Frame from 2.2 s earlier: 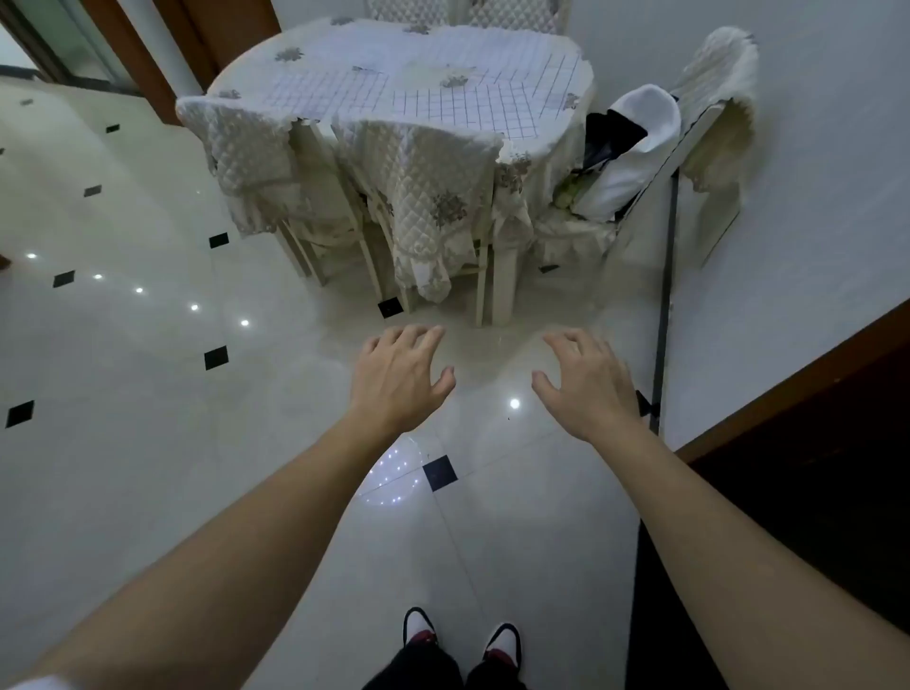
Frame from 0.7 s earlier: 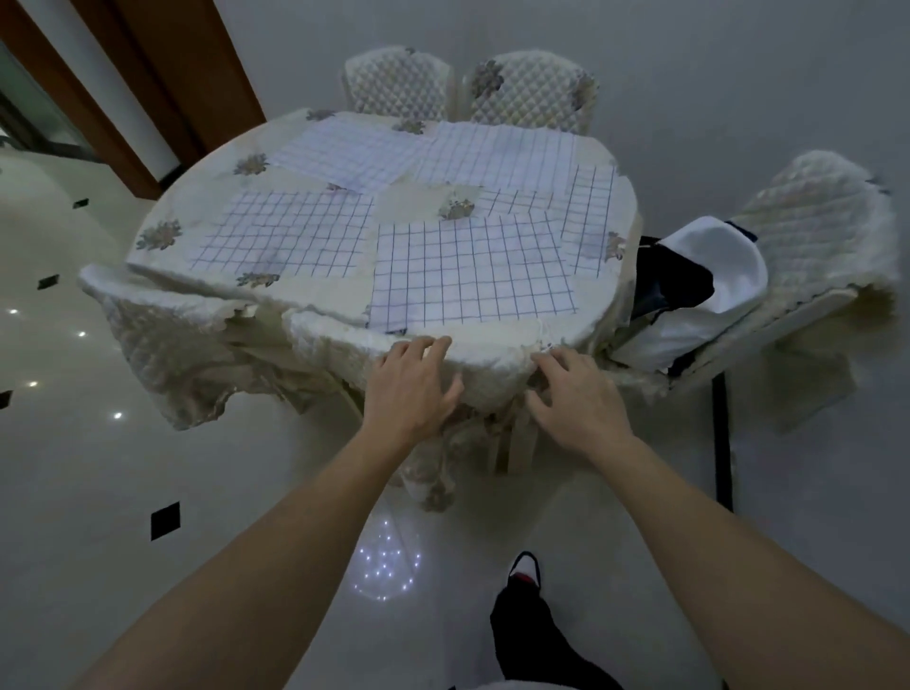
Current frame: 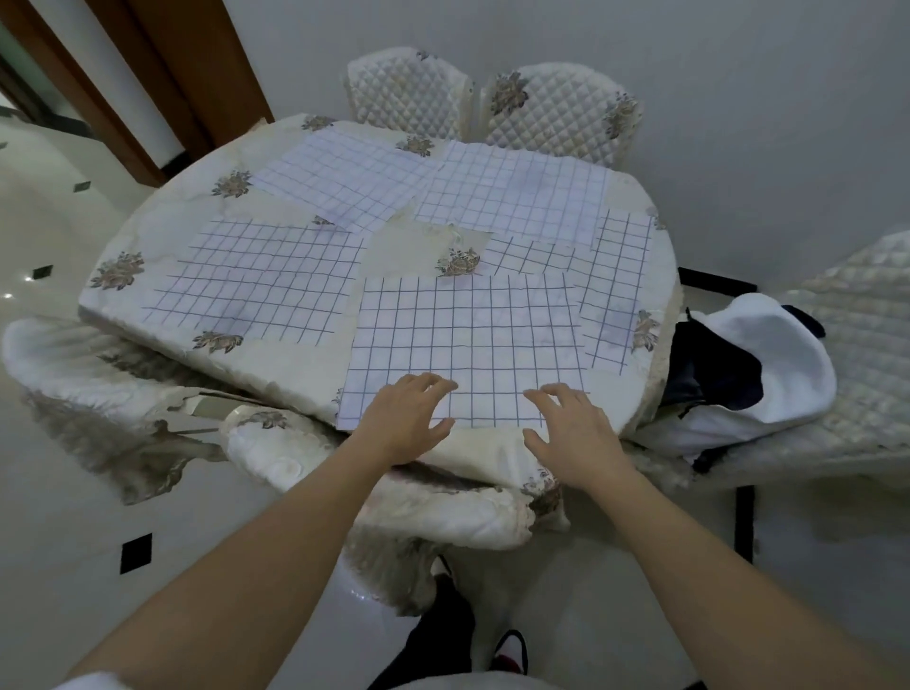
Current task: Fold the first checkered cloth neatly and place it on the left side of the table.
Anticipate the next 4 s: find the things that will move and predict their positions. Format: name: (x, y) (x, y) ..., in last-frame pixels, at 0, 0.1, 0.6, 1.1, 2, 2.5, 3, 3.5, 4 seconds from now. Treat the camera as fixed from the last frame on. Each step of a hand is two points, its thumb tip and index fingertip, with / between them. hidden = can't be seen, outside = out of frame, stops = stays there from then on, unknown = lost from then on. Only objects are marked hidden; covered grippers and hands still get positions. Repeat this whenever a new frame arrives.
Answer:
white checkered cloth: (466, 347) (466, 347) (466, 347) (466, 347) (464, 343) (464, 343) (451, 376) (465, 381) (464, 371)
left hand: (452, 418)/(452, 382) (442, 414)/(446, 380) (423, 426)/(431, 391) (431, 428)/(432, 403) (409, 431)/(428, 402) (377, 397)/(390, 397) (352, 393)/(327, 408) (388, 330)/(381, 344) (409, 341)/(409, 319)
right hand: (528, 428)/(529, 391) (521, 421)/(522, 385) (485, 427)/(492, 392) (484, 428)/(489, 398) (504, 408)/(500, 397) (538, 417)/(525, 407) (537, 423)/(533, 438) (550, 355)/(550, 358) (536, 348)/(546, 336)

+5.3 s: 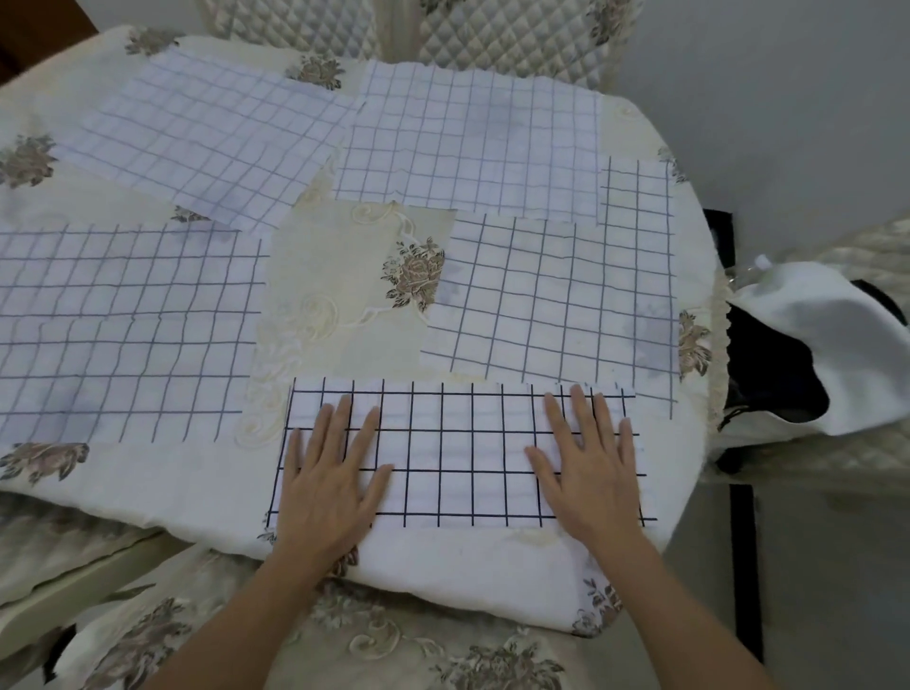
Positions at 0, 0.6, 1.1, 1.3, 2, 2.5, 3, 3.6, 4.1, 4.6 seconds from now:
white checkered cloth: (462, 455) (458, 454) (459, 454) (459, 456) (486, 456) (495, 448) (524, 456) (531, 426) (478, 447) (416, 469)
left hand: (383, 466)/(368, 413) (426, 467)/(414, 411) (350, 458)/(320, 408) (374, 445)/(343, 393) (615, 444)/(646, 435) (617, 439)/(643, 431) (662, 414)/(664, 409) (530, 517)/(549, 490) (486, 517)/(505, 482) (326, 544)/(352, 495)
right hand: (536, 450)/(557, 400) (485, 464)/(507, 409) (585, 449)/(617, 399) (590, 446)/(620, 395) (639, 471)/(659, 466) (640, 462)/(651, 470) (666, 443)/(682, 455) (695, 397)/(716, 430) (623, 396)/(622, 382) (425, 486)/(424, 477)

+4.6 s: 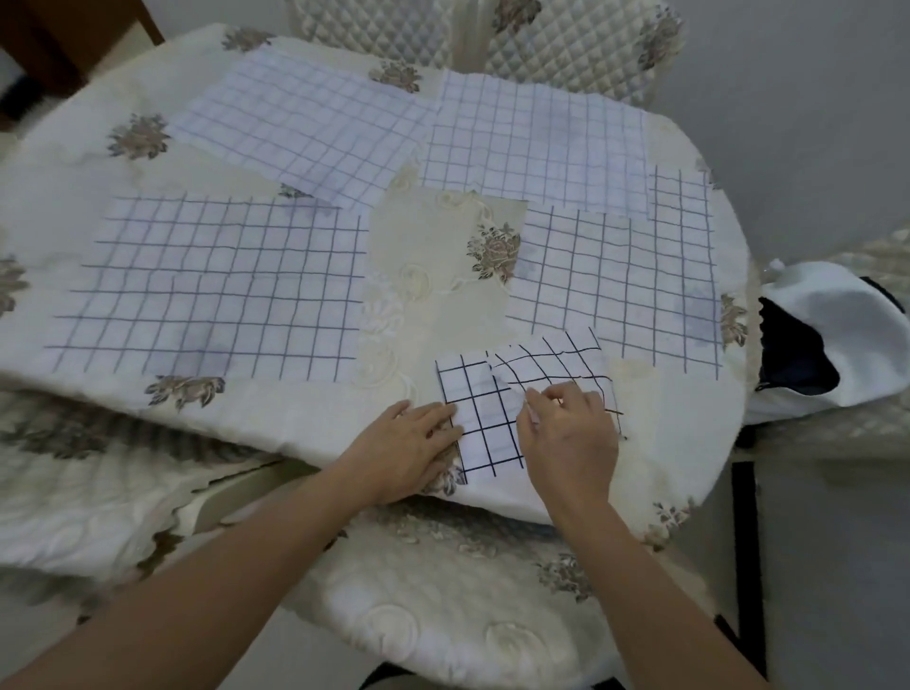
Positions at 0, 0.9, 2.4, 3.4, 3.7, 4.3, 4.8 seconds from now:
left hand: (447, 460)/(456, 429) (437, 457)/(456, 421) (519, 413)/(500, 365) (526, 412)/(494, 364) (525, 414)/(494, 364) (528, 437)/(502, 375) (514, 433)/(488, 373)
right hand: (538, 411)/(535, 405) (502, 423)/(510, 382) (503, 395)/(512, 359) (534, 425)/(552, 381) (566, 426)/(587, 376) (565, 426)/(587, 375) (511, 396)/(534, 350)

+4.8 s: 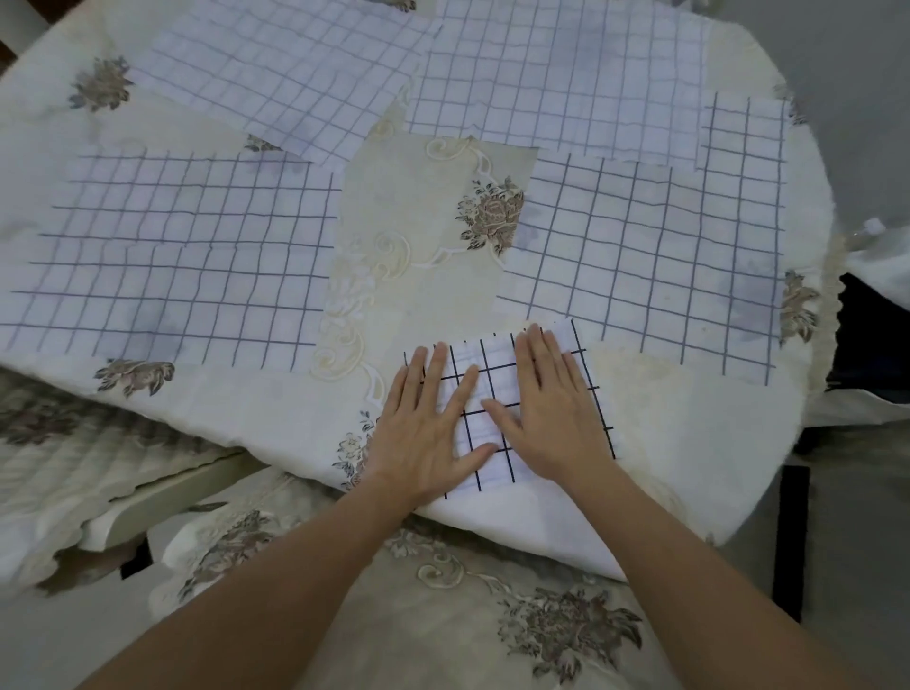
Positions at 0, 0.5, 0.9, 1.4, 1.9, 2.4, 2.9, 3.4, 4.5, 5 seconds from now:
white checkered cloth: (500, 407) (501, 408) (502, 417) (505, 424) (556, 419) (573, 398) (564, 399) (537, 423) stops
left hand: (492, 441)/(467, 366) (493, 444)/(469, 364) (538, 379)/(559, 358) (572, 370)/(596, 371) (603, 357)/(624, 340) (595, 463)/(620, 442) (590, 475)/(608, 435) (478, 496)/(500, 439) (481, 558)/(499, 503) (514, 559)/(543, 497)
right hand: (491, 398)/(526, 340) (524, 374)/(565, 320) (623, 419)/(636, 392) (597, 420)/(623, 421) (651, 392)/(667, 398) (664, 370)/(664, 368) (644, 381)/(635, 373) (592, 422)/(589, 406) (543, 474)/(540, 462) (580, 432)/(573, 413)

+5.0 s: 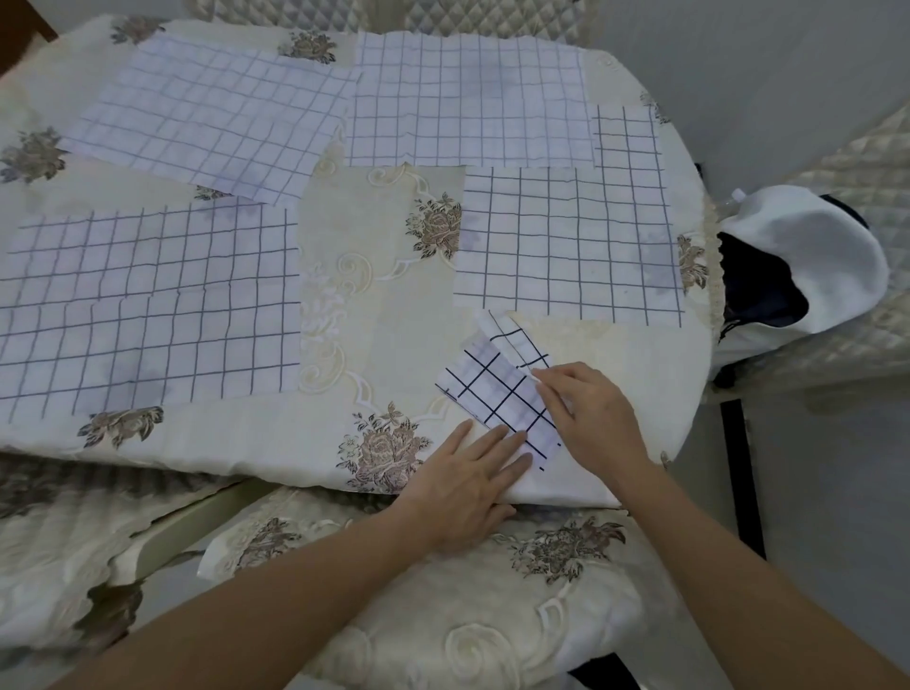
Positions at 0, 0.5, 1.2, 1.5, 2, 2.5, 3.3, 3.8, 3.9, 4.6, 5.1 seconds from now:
white checkered cloth: (508, 387) (507, 389) (510, 391) (525, 389) (522, 387) (517, 388) (524, 398) (512, 390) stops
left hand: (513, 506)/(526, 451) (512, 504)/(524, 450) (469, 448)/(472, 426) (514, 392)/(526, 350) (514, 394)/(526, 348) (516, 395)/(525, 348) (511, 398)/(515, 345) (504, 396)/(512, 347) (503, 391)/(513, 346) (485, 372)/(469, 327) (477, 419)/(452, 419)
right hand: (545, 387)/(537, 374) (520, 429)/(513, 418) (515, 438)/(512, 428) (513, 441)/(511, 425) (494, 395)/(511, 360) (513, 418)/(553, 374) (535, 421)/(578, 374) (495, 395)/(531, 360) (504, 405)/(539, 369) (577, 444)/(585, 398) (539, 354)/(541, 348)

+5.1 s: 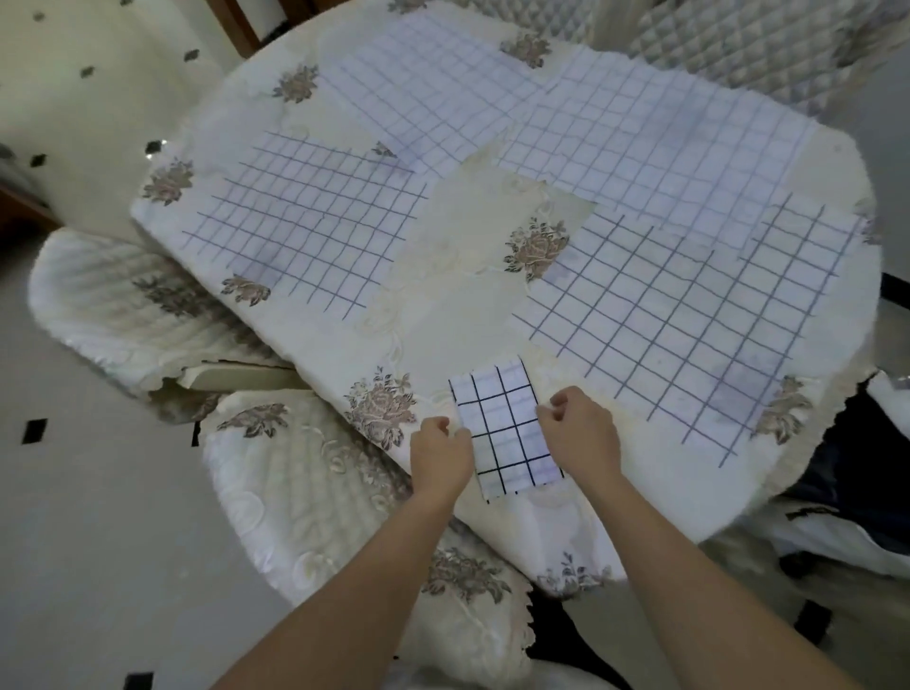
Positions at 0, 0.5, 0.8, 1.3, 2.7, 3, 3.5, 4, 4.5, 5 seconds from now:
white checkered cloth: (506, 428) (503, 428) (504, 423) (474, 396) (419, 467) (369, 516) (158, 608) outside outside outside
left hand: (455, 426)/(442, 415) (459, 431)/(453, 423) (452, 424)/(464, 442) (421, 373)/(450, 383) (351, 446)/(381, 454) (290, 504)/(316, 541) (70, 638)/(102, 672) outside outside outside
right hand: (545, 406)/(556, 403) (519, 409)/(528, 410) (526, 399)/(522, 407) (509, 375)/(501, 381) (464, 413)/(455, 443) (409, 450)/(403, 475) (174, 527)/(184, 556) outside outside outside

